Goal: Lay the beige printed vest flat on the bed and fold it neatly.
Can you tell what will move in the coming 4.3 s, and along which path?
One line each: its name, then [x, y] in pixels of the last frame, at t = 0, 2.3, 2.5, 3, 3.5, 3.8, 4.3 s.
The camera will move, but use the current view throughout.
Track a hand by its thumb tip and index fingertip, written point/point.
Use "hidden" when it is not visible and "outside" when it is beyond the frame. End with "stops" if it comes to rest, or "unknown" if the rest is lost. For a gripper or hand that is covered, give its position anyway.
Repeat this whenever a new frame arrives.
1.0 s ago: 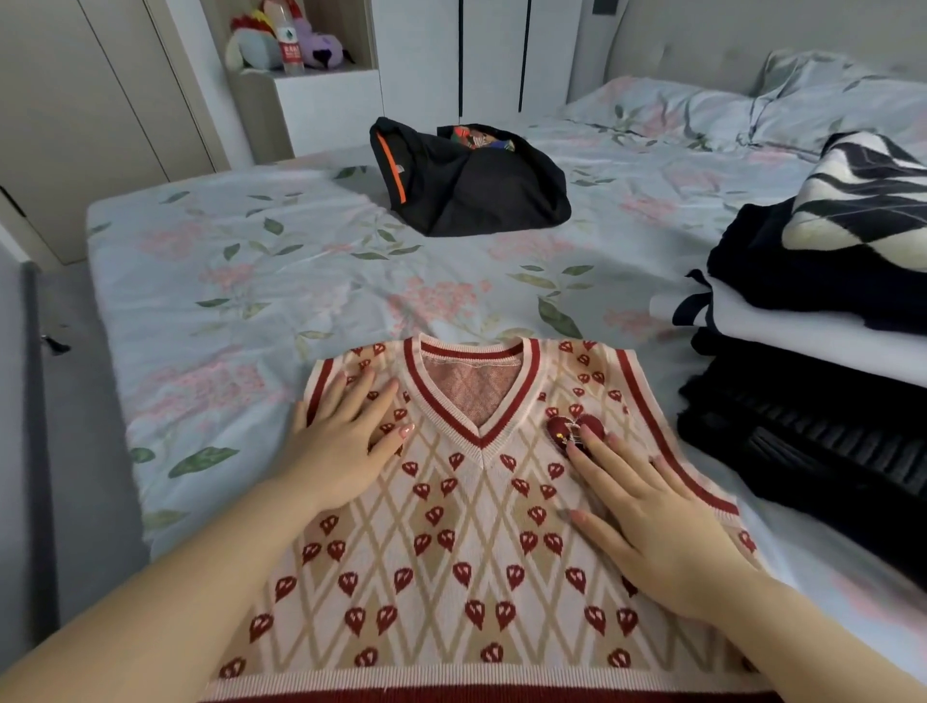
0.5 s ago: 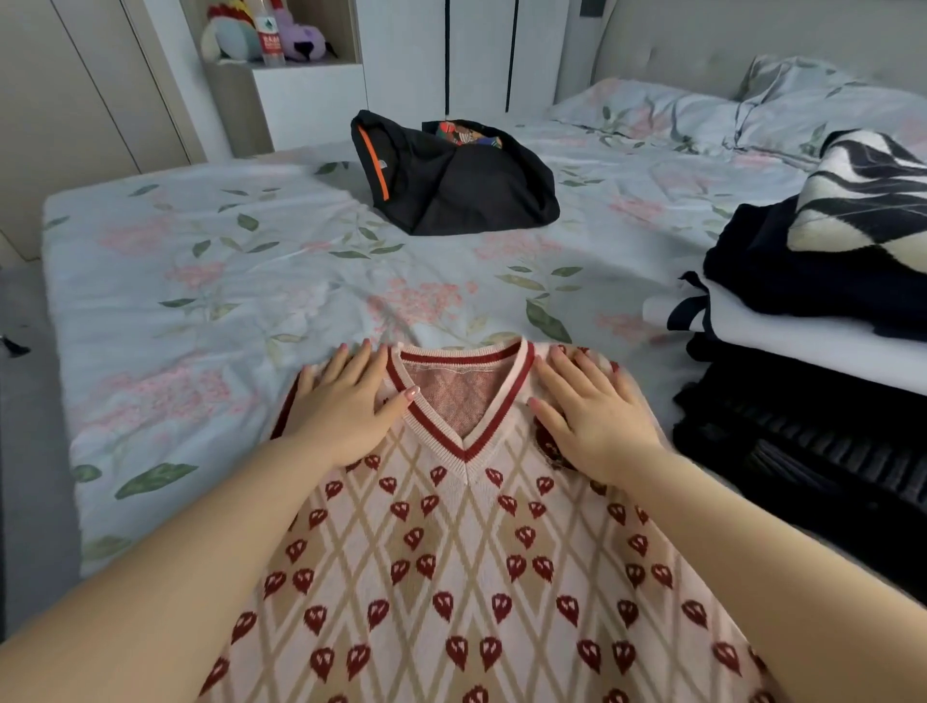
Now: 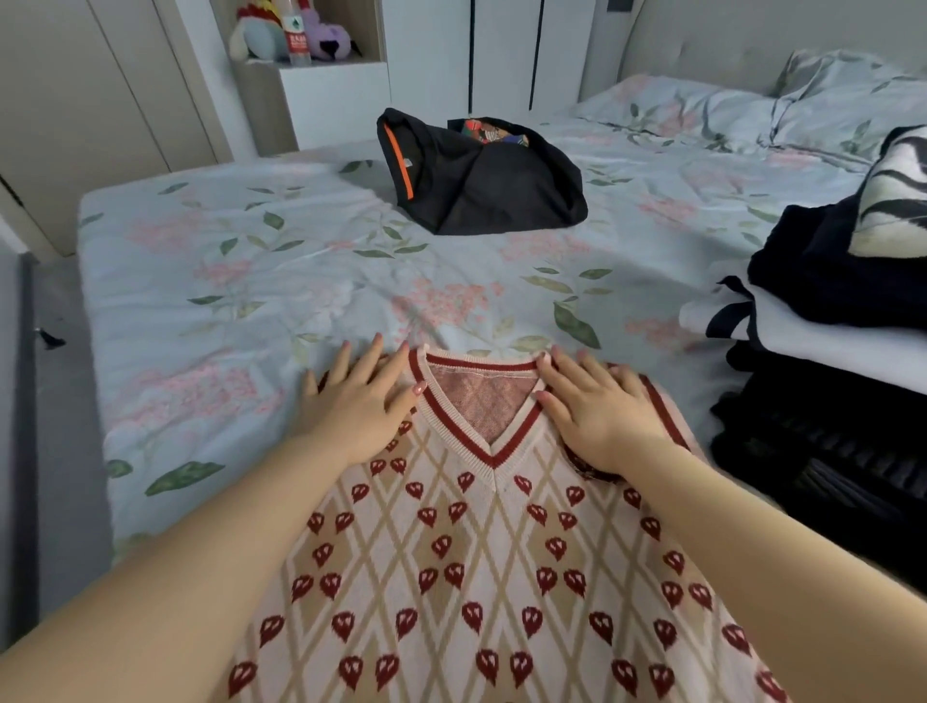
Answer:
beige printed knit vest: [492, 544] [650, 504] [650, 559] [620, 580] [619, 555] [615, 546] [643, 560]
left hand: [416, 379]/[405, 335] [693, 533]/[700, 512] [558, 499]/[554, 463] [541, 538]/[561, 446] [557, 450]/[565, 401] [557, 421]/[563, 366] [544, 510]/[495, 401]
right hand: [544, 383]/[542, 341] [663, 383]/[649, 374] [727, 483]/[705, 466] [614, 518]/[601, 432] [602, 473]/[592, 407] [610, 465]/[609, 401] [745, 534]/[739, 503]

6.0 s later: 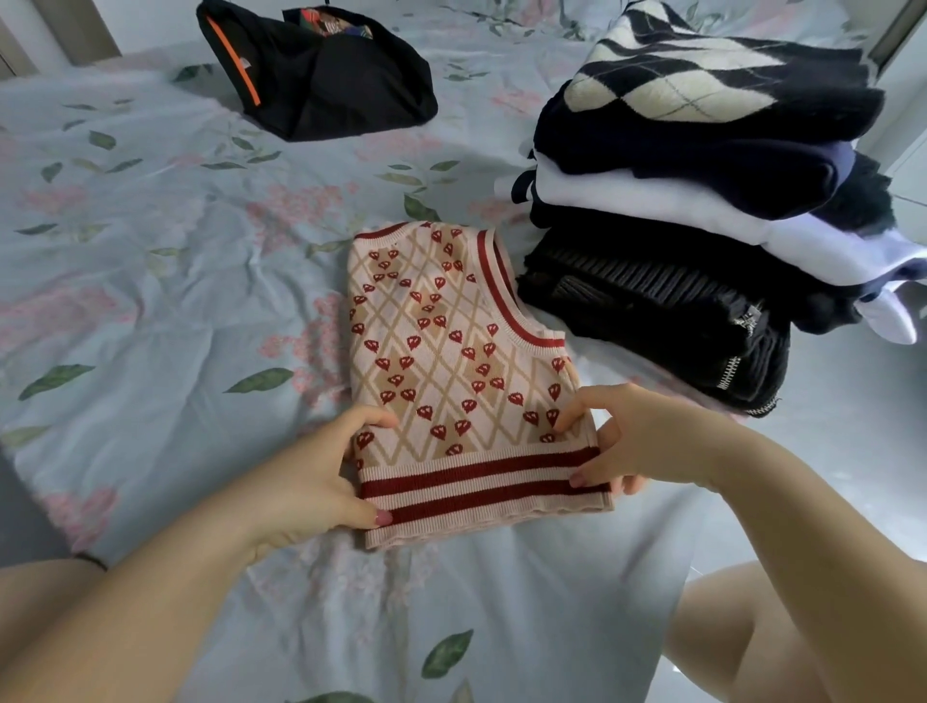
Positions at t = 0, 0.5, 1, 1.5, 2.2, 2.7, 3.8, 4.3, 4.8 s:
beige printed knit vest: [461, 377] [464, 380] [457, 372] [423, 364] [427, 404] [422, 407] [422, 404] [413, 410] [423, 429]
left hand: [392, 521]/[409, 429] [392, 359]/[391, 316] [379, 343]/[370, 296] [341, 318]/[325, 280] [351, 323]/[324, 326] [349, 413]/[322, 325] [355, 425]/[354, 417] [328, 456]/[345, 433] [344, 367]/[291, 361]
right hand: [569, 483]/[552, 437] [525, 340]/[512, 304] [520, 312]/[508, 294] [510, 323]/[491, 280] [477, 320]/[478, 330] [475, 386]/[463, 376] [490, 395]/[512, 363] [495, 447]/[461, 368] [480, 395]/[493, 322]

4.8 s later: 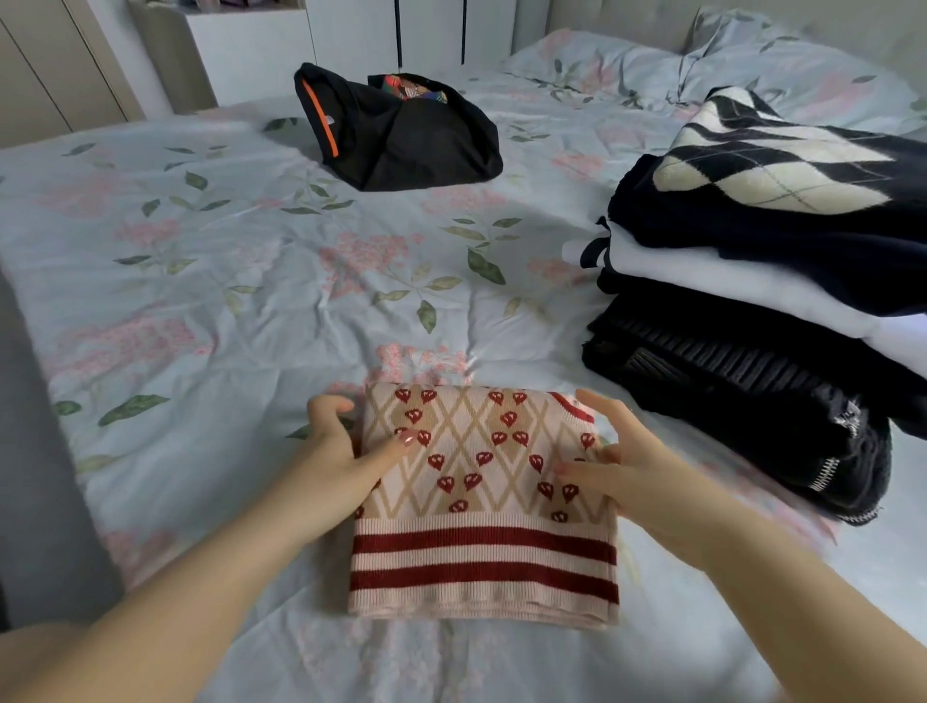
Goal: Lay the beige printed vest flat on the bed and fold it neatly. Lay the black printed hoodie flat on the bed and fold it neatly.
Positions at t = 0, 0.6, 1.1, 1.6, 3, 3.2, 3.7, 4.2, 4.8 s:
beige printed knit vest: [485, 500] [479, 503] [624, 270] [810, 156] hidden hidden hidden hidden hidden
black hoodie with printed sleeve: [401, 133] [401, 133] [401, 133] [401, 133] [401, 133] [401, 133] [402, 144] [397, 151] [371, 183]
left hand: [412, 428]/[357, 413] [410, 452]/[411, 415] [539, 258]/[543, 114] [760, 102]/[758, 71] [315, 214]/[309, 226] [347, 181]/[332, 175] [371, 186]/[370, 183] [350, 156]/[363, 166] [369, 273]/[354, 251]
right hand: [548, 471]/[563, 392] [548, 470]/[547, 401] [800, 281]/[763, 194] outside [424, 209]/[444, 237] [396, 185]/[418, 169] [398, 179]/[399, 180] [376, 164]/[393, 192] [429, 196]/[413, 240]

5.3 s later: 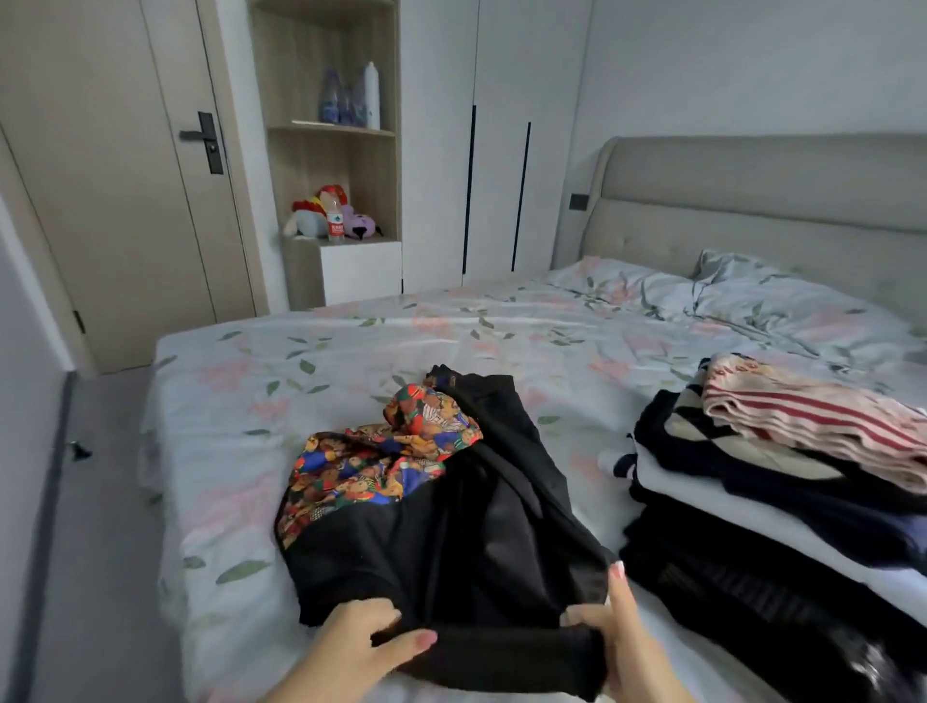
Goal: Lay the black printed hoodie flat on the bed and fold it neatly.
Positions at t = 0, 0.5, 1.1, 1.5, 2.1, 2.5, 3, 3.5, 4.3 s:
black hoodie with printed sleeve: [449, 529] [458, 552] [462, 588] [458, 594] [496, 562] [797, 38] [529, 169] [429, 446] [404, 511]
left hand: [443, 632]/[406, 638] [324, 549]/[317, 548] [278, 617]/[270, 610] [260, 664]/[295, 559] [222, 568]/[174, 566] unknown
right hand: [602, 548]/[572, 639] [593, 604]/[590, 648] [663, 559]/[661, 643] unknown

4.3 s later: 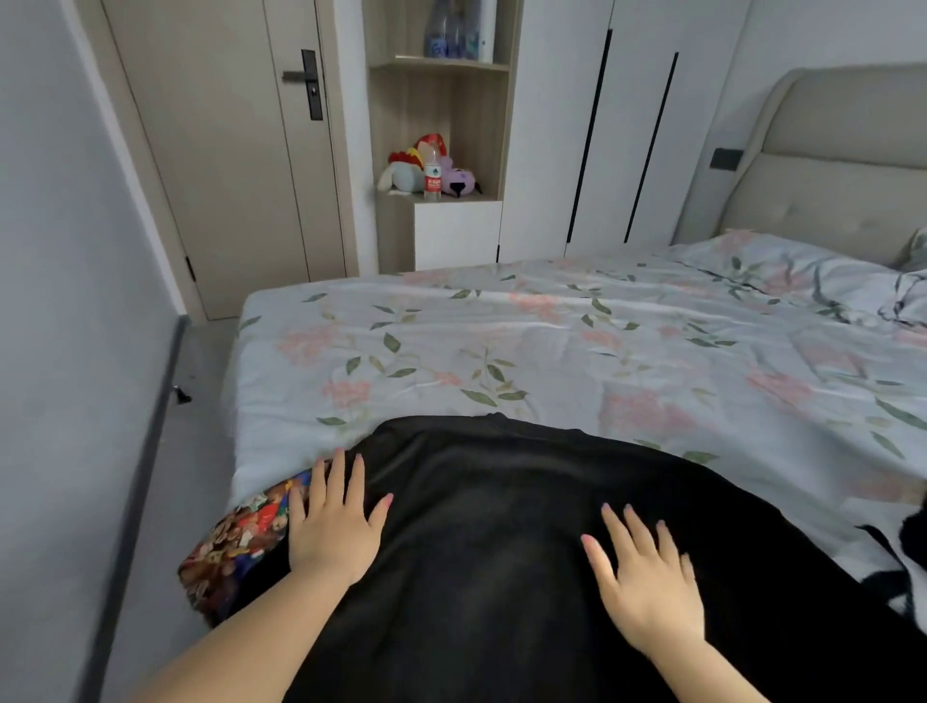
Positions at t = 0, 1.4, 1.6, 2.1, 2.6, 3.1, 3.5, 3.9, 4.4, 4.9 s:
black hoodie with printed sleeve: [500, 573] [461, 674] outside outside outside outside outside outside outside outside
left hand: [383, 492]/[353, 454] [127, 582]/[164, 578] [61, 469]/[97, 473] [353, 628]/[315, 702] [325, 591]/[293, 568] [318, 577]/[313, 526] [316, 605]/[315, 557] outside/[545, 688] outside outside/[654, 691]
right hand: [592, 539]/[608, 500] outside/[546, 624] outside/[551, 624] outside/[761, 666] outside outside outside outside outside outside

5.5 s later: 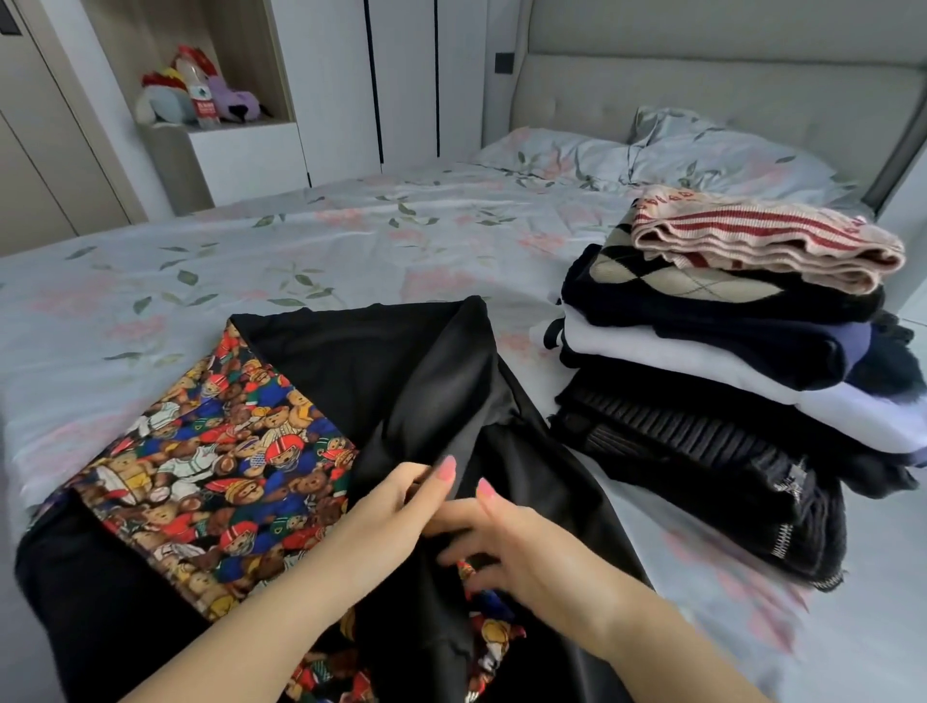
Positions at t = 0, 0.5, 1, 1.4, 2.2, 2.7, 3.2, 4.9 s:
black hoodie with printed sleeve: [355, 500] [350, 495] [343, 491] [346, 481] [351, 493] [353, 526] [365, 582] [257, 647]
left hand: [448, 451]/[457, 470] [271, 440]/[278, 461] [162, 512]/[115, 565] [133, 561]/[152, 542] [210, 536]/[210, 498] [198, 614]/[222, 531] outside/[155, 699] unknown
right hand: [466, 480]/[418, 518] [518, 448]/[440, 495] [505, 452]/[502, 444] [495, 398]/[490, 408] [449, 439]/[442, 412] [426, 544]/[410, 481] [475, 688]/[453, 587] [712, 603]/[681, 612]

